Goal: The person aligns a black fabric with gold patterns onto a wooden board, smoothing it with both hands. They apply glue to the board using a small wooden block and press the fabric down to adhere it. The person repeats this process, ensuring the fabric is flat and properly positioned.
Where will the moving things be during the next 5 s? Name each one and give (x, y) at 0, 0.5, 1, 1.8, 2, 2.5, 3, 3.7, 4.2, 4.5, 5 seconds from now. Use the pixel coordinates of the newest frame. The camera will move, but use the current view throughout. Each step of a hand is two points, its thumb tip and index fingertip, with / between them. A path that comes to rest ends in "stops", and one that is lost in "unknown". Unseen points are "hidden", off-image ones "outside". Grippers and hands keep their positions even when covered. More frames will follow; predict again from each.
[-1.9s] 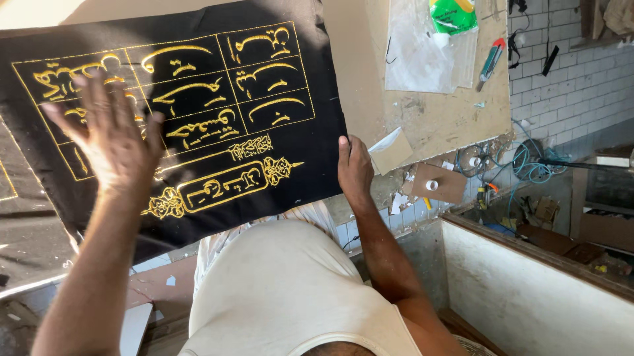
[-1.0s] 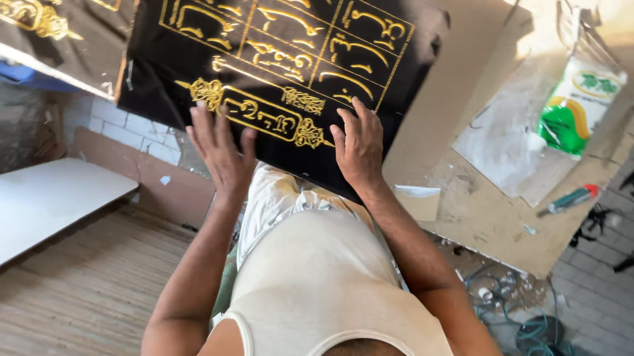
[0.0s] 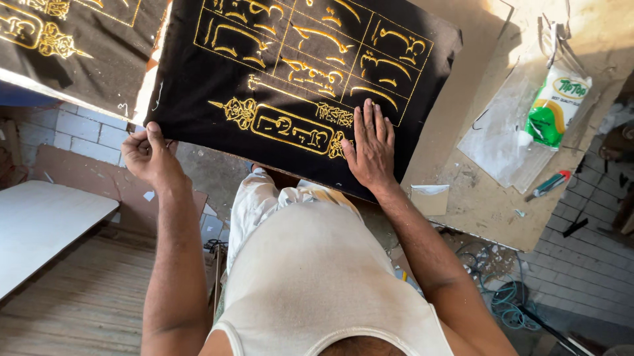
left hand: (150, 124)/(148, 134) (301, 171)/(300, 179) (296, 173)/(295, 182) (293, 174)/(292, 179) (269, 163)/(272, 170) (152, 116)/(143, 129) (154, 124)/(151, 123) (151, 106)/(142, 96) (169, 53)/(161, 63) (178, 55)/(158, 56) (176, 52)/(169, 60)
right hand: (342, 142)/(360, 109) (321, 179)/(329, 126) (321, 177)/(331, 124) (305, 217)/(288, 151) (300, 211)/(284, 154) (292, 199)/(277, 165) (280, 163)/(285, 133) (182, 174)/(170, 118) (185, 172)/(171, 119) (181, 170)/(170, 121) (179, 168)/(169, 120)

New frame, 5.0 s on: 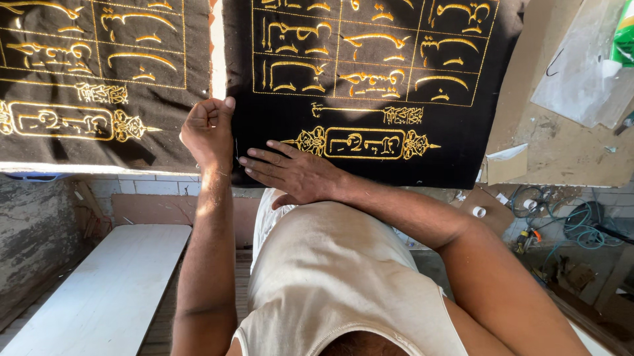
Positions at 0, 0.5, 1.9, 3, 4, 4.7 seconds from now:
left hand: (231, 99)/(225, 109) (226, 98)/(226, 102) outside outside (451, 51)/outside (320, 22)/outside
right hand: (271, 211)/(247, 169) (248, 188)/(232, 156) (237, 172)/(236, 107) (464, 19)/outside (460, 21)/outside (462, 17)/outside

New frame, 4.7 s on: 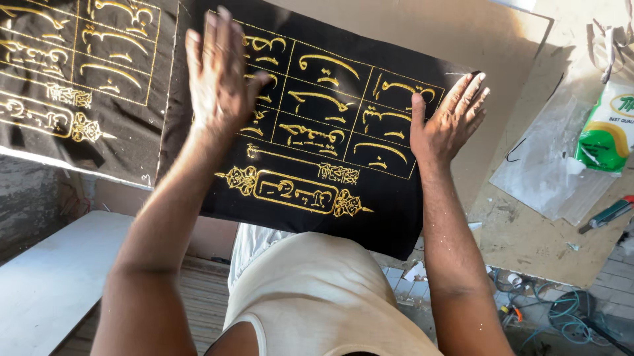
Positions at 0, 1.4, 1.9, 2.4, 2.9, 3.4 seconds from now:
black fabric with gold calligraphy: (309, 136) (293, 131) (280, 132) (275, 139) (282, 139) (299, 131)
left hand: (272, 74)/(230, 25) (233, 198)/(193, 164) (224, 203)/(177, 168) (216, 215)/(152, 169) (186, 212)/(152, 163) (228, 216)/(153, 167)

